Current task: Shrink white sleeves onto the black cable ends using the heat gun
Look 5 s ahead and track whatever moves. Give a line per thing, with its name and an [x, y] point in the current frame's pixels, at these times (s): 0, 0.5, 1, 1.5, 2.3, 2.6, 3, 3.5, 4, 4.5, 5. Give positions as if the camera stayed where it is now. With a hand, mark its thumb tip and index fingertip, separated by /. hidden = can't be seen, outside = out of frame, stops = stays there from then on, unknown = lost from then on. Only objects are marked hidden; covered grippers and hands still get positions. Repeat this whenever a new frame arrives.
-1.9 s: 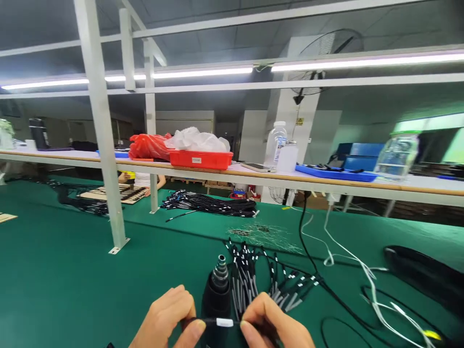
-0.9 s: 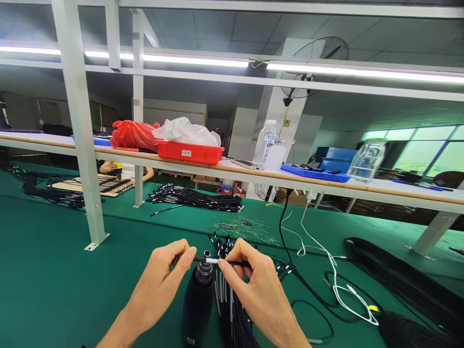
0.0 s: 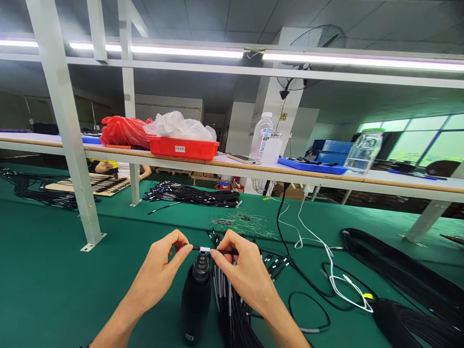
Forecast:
left hand: [193, 241]/[186, 255] [189, 235]/[181, 255] [193, 242]/[186, 259] [192, 240]/[189, 252] [191, 239]/[186, 253] [189, 235]/[176, 260] [189, 236]/[177, 258] [189, 241]/[186, 251] [190, 237]/[183, 260] [190, 239]/[190, 250] [191, 242]/[192, 251]
right hand: [215, 249]/[223, 258] [217, 251]/[212, 260] [218, 248]/[217, 264] [219, 248]/[218, 260] [219, 251]/[217, 265] [219, 248]/[215, 265] [217, 250]/[214, 265] [218, 250]/[215, 257] [218, 249]/[216, 262] [220, 249]/[220, 268] [222, 249]/[221, 262]

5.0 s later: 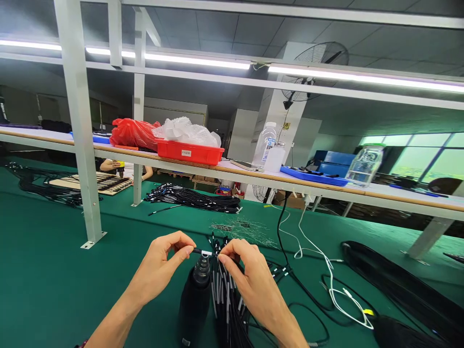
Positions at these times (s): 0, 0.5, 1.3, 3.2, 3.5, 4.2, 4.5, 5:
black cable with white sleeve: [206, 253] [206, 254] [206, 251] [265, 289] hidden hidden hidden hidden
black cable with white sleeve: hidden hidden hidden hidden hidden [214, 347] [208, 294] [208, 258]
right hand: [224, 252]/[223, 265] [222, 251]/[224, 270] [221, 250]/[224, 270] [264, 292]/[255, 289] [265, 306]/[263, 299] outside/[201, 334] [224, 289]/[226, 307] [217, 254]/[225, 268]

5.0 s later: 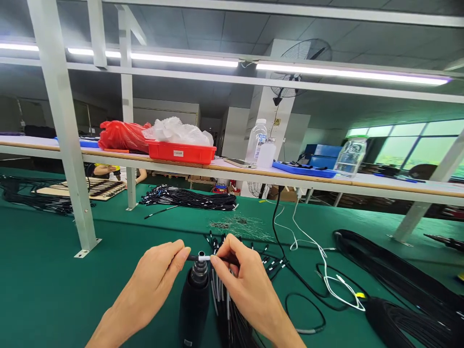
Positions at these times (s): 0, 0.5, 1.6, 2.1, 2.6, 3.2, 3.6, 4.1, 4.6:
left hand: [189, 247]/[174, 270] [192, 240]/[175, 257] [193, 240]/[177, 261] [192, 244]/[184, 257] [192, 241]/[179, 264] [192, 238]/[181, 261] [188, 239]/[175, 260] [188, 240]/[176, 265] [191, 243]/[184, 260]
right hand: [213, 253]/[222, 266] [211, 248]/[219, 258] [217, 252]/[212, 261] [217, 252]/[211, 258] [216, 253]/[211, 263] [218, 253]/[213, 266] [213, 255]/[208, 265] [217, 254]/[212, 265] [217, 256]/[214, 264]

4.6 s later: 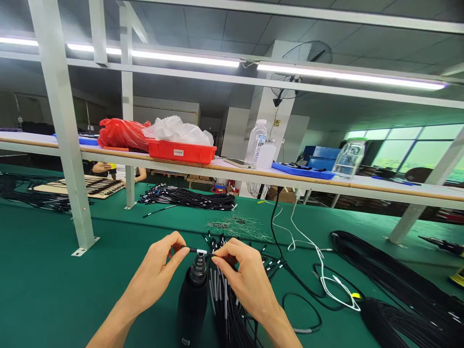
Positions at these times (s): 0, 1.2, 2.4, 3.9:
black cable with white sleeve: [201, 251] [198, 269] [201, 261] [203, 251]
left hand: [190, 243]/[183, 260] [184, 252]/[177, 273] [186, 243]/[178, 269] [192, 243]/[186, 257]
right hand: [216, 256]/[214, 264] [211, 270]/[211, 287] [213, 260]/[216, 287] [216, 252]/[212, 264]

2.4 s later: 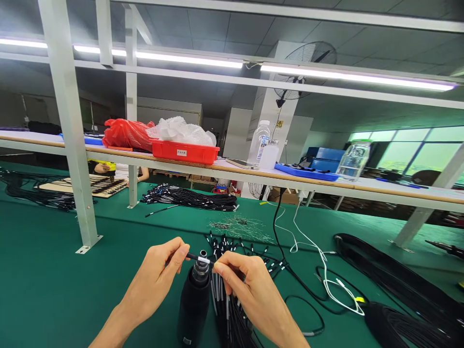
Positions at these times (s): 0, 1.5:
black cable with white sleeve: [204, 260] [205, 250]
left hand: [189, 242]/[181, 267] [195, 242]/[189, 256]
right hand: [216, 259]/[219, 286] [218, 252]/[215, 263]

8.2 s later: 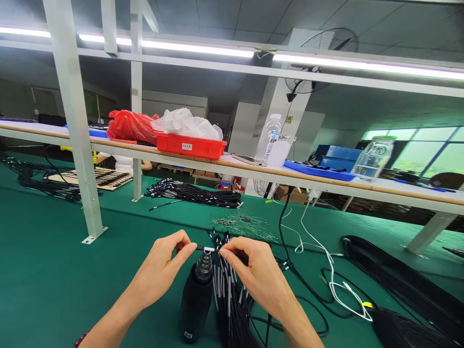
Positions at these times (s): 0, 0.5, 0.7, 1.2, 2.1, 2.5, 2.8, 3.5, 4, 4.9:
left hand: [196, 240]/[184, 259] [195, 242]/[188, 255] [194, 245]/[191, 253] [195, 234]/[186, 259] [196, 242]/[192, 252] [194, 233]/[186, 260] [196, 237]/[186, 257] [195, 244]/[190, 253] [195, 238]/[185, 261] [192, 236]/[179, 261]
right hand: [223, 247]/[220, 260] [223, 249]/[219, 260] [222, 251]/[220, 261] [222, 247]/[224, 266] [222, 250]/[220, 262] [220, 248]/[218, 262] [221, 249]/[219, 261] [221, 252]/[220, 260] [222, 252]/[218, 270] [220, 248]/[219, 265]

